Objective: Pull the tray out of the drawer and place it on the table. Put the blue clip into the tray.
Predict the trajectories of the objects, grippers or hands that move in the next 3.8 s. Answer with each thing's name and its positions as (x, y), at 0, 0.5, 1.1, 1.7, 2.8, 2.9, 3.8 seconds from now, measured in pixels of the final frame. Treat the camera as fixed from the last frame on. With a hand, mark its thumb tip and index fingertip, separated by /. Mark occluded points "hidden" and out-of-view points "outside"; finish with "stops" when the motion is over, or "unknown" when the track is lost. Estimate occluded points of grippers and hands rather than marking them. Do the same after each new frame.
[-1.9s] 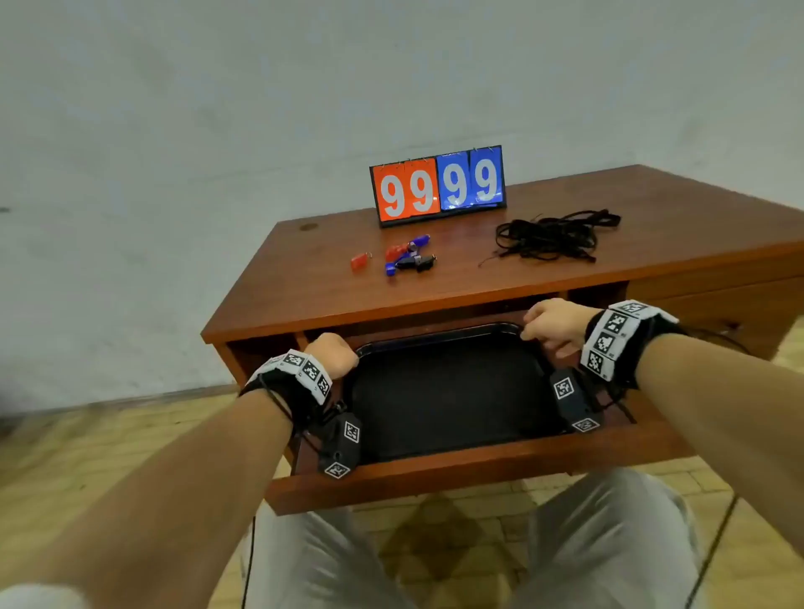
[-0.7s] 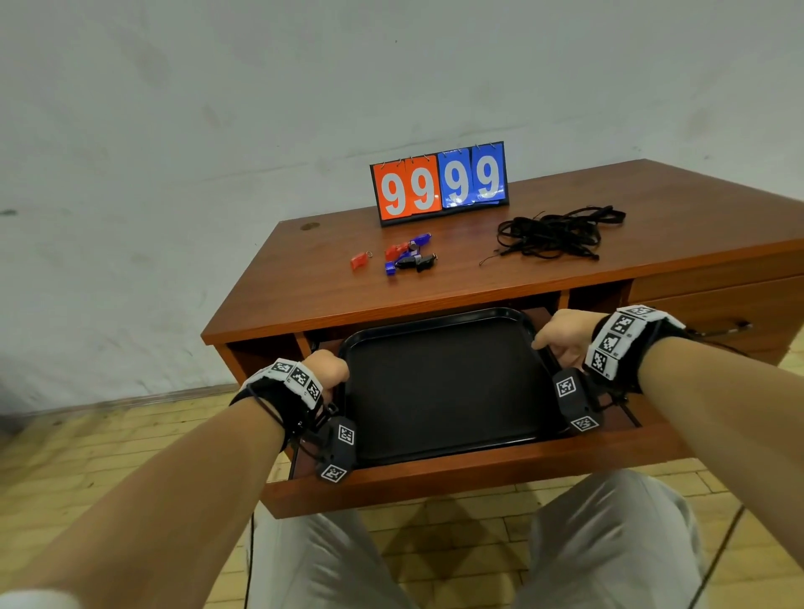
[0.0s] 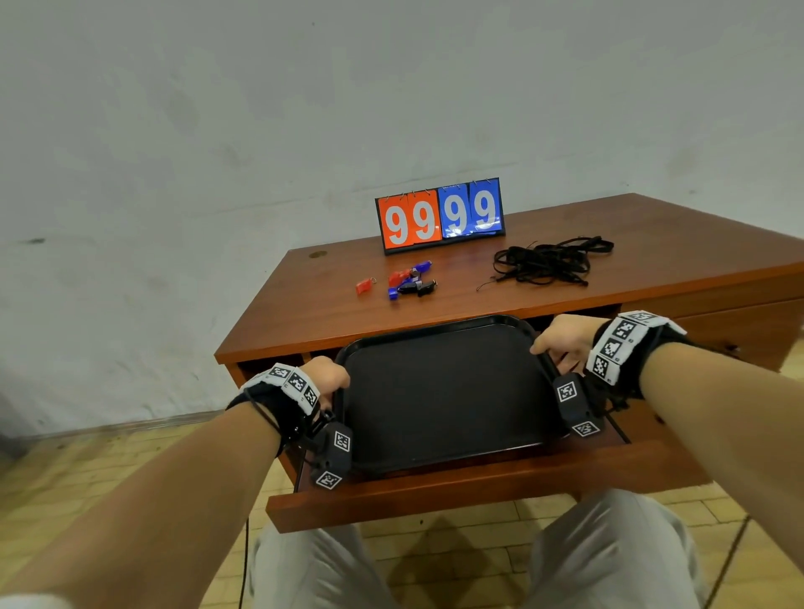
black tray: (445, 394) (438, 352) (426, 326) (420, 308) (416, 295) stops
left hand: (345, 386)/(336, 383) (342, 344)/(334, 348) (335, 322)/(333, 328) (342, 305)/(337, 308) (353, 301)/(348, 305) (354, 297)/(348, 299) (378, 255)/(384, 255)
right hand: (532, 353)/(539, 355) (521, 313)/(526, 315) (491, 296)/(496, 288) (480, 278)/(485, 270) (469, 281)/(477, 266) (466, 280)/(474, 264) (414, 250)/(409, 239)

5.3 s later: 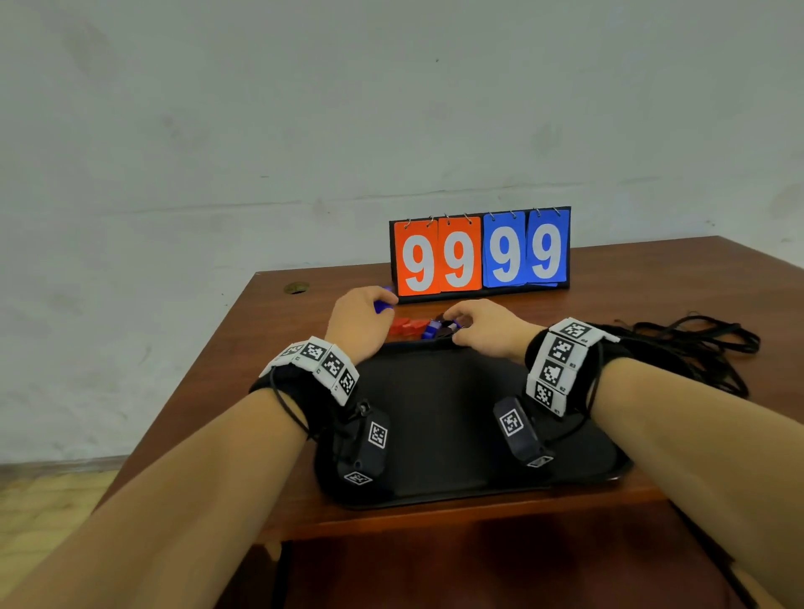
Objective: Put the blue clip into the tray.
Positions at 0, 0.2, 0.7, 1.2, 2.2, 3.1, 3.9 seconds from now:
blue clip: (381, 305) (363, 319) (352, 329) (348, 331) (355, 338) (368, 356) (364, 350)
blue clip: (432, 330) (432, 330) (432, 330) (427, 332) (418, 320) (406, 354) (392, 354)
left hand: (388, 306)/(396, 297) (368, 320)/(374, 317) (345, 330)/(347, 323) (338, 349)/(348, 328) (353, 341)/(354, 320) (363, 340)/(376, 345) (360, 355)/(376, 350)
right hand: (453, 337)/(444, 313) (442, 333)/(430, 318) (434, 325)/(418, 324) (431, 333)/(423, 328) (431, 313)/(424, 305) (420, 345)/(404, 338) (395, 365)/(380, 331)

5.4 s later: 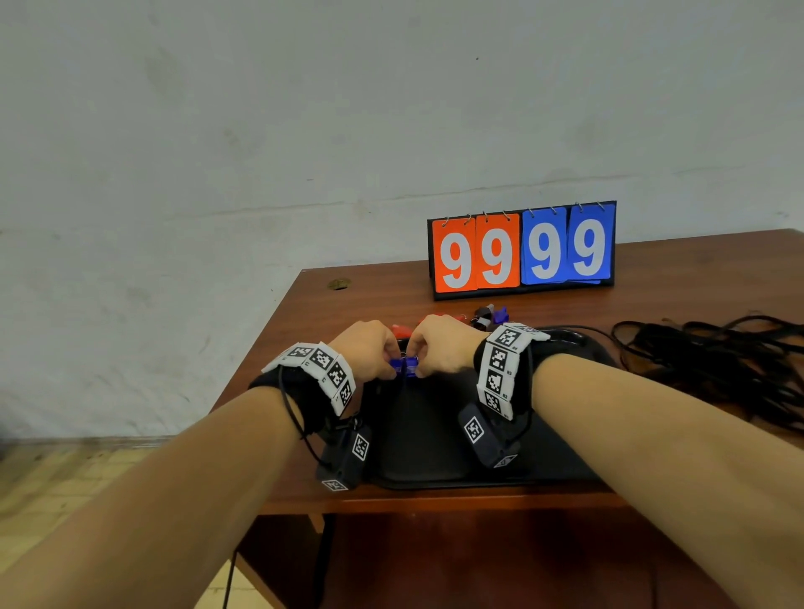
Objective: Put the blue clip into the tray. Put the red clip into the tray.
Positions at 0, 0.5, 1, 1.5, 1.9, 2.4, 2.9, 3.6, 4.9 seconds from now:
blue clip: (500, 316) (500, 316) (500, 316) (500, 316) (500, 316) hidden hidden (510, 290) (346, 313)
left hand: (394, 373)/(398, 357) (390, 370)/(392, 356) (391, 367)/(390, 352) (462, 340)/(460, 330) (499, 333)/(499, 327) (523, 322)/(516, 322) (520, 320)/(513, 325) (510, 303)/(511, 301) (349, 315)/(348, 310)
right hand: (415, 373)/(408, 356) (409, 368)/(400, 351) (412, 366)/(403, 353) (506, 337)/(492, 323) (562, 330)/(543, 313) (568, 327)/(552, 315) (563, 331)/(551, 318) (557, 329)/(545, 315) (404, 336)/(391, 335)

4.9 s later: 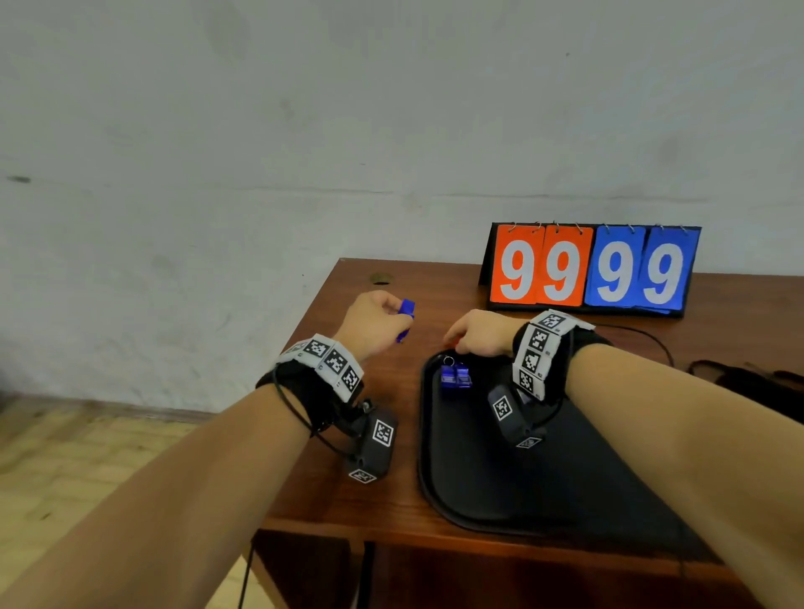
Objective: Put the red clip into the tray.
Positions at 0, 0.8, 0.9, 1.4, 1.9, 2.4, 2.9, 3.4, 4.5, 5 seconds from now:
blue clip: (406, 315) (449, 309) (463, 307) (536, 323) (546, 337) (525, 349) (532, 353) (522, 356) (494, 356) (494, 378)
red clip: hidden (508, 318) (526, 317) (567, 314) (573, 329) (563, 346) (556, 344) (541, 340) (510, 344) (505, 369)
left hand: (409, 318)/(408, 311) (448, 325)/(463, 307) (461, 327)/(474, 309) (543, 306)/(544, 305) (558, 315)/(556, 318) (523, 328)/(533, 330) (530, 335)/(534, 333) (526, 333)/(528, 334) (494, 364)/(500, 349) (491, 392)/(496, 374)
right hand: (463, 346)/(445, 343) (510, 333)/(497, 313) (532, 333)/(517, 313) (595, 331)/(564, 308) (579, 339)/(572, 326) (568, 334)/(564, 332) (559, 316)/(552, 319) (542, 321)/(530, 328) (510, 364)/(503, 340) (507, 398)/(493, 360)

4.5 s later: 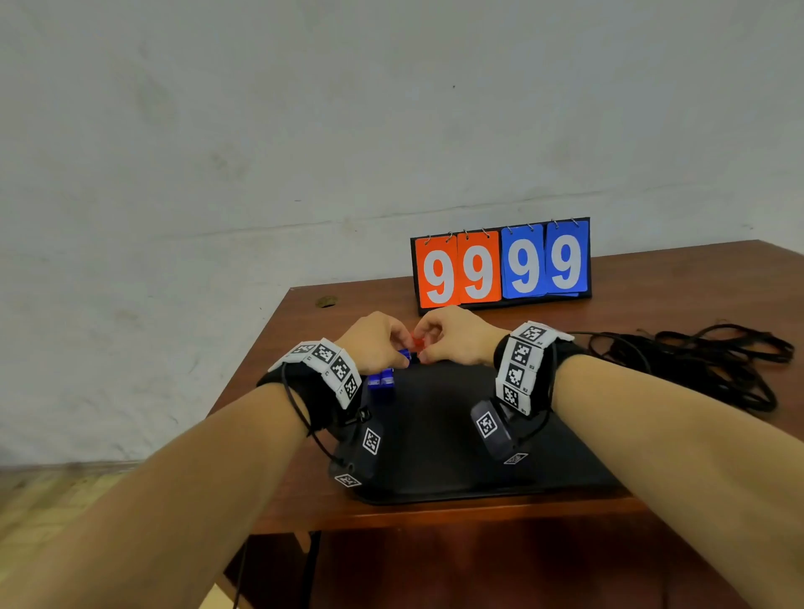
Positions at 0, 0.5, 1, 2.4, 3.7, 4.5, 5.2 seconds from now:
blue clip: (406, 355) (409, 375) (407, 378) (396, 378) stops
red clip: (420, 343) (418, 365) (425, 372) (410, 367) (414, 375) stops
left hand: (407, 362)/(412, 349) (407, 388)/(411, 371) (405, 389)/(410, 373) (382, 390)/(388, 369) (405, 342)/(411, 339) (425, 343)/(430, 343) (407, 342)/(416, 343)
right hand: (418, 360)/(413, 340) (420, 390)/(408, 359) (425, 390)/(416, 361) (402, 386)/(397, 369) (465, 330)/(453, 324) (443, 344)/(432, 340) (427, 343)/(424, 346)

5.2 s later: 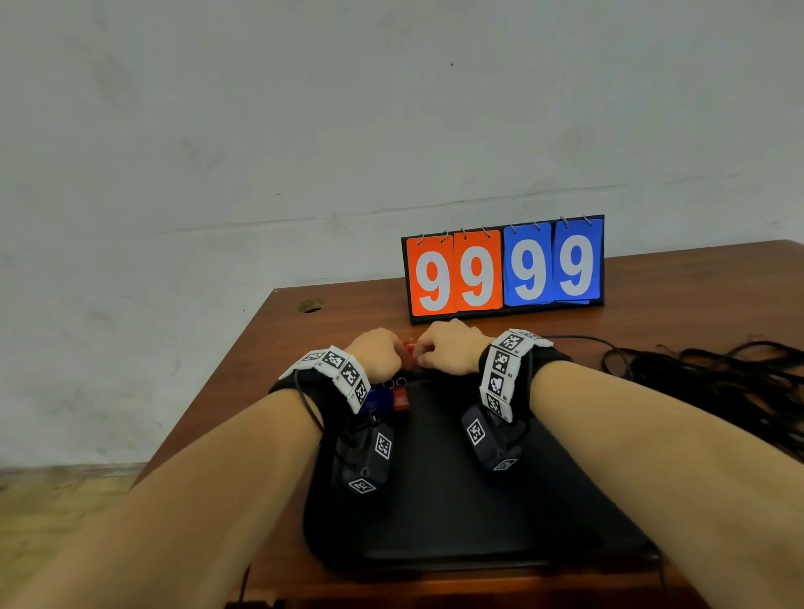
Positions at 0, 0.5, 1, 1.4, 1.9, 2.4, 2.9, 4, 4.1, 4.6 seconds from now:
red clip: (407, 353) (394, 333) (418, 341) (437, 346) (446, 364) (440, 381) (416, 356) (417, 381) (419, 383) (419, 393)
red clip: (416, 350) (441, 320) (454, 335) (470, 351) (471, 360) (463, 371) (455, 371) (440, 377) (441, 380) (439, 390)
left hand: (394, 358)/(406, 358) (385, 341)/(397, 336) (414, 357)/(416, 335) (442, 355)/(441, 340) (452, 380)/(452, 356) (435, 373)/(441, 363) (423, 366)/(425, 349) (420, 389)/(425, 373) (420, 391)/(426, 378) (420, 405)/(425, 385)
right hand: (416, 360)/(414, 362) (444, 331)/(433, 327) (470, 353)/(453, 328) (466, 365)/(468, 342) (480, 377)/(466, 347) (477, 369)/(461, 358) (461, 367)/(449, 350) (442, 395)/(428, 363) (444, 400)/(429, 366) (441, 409)/(424, 362)

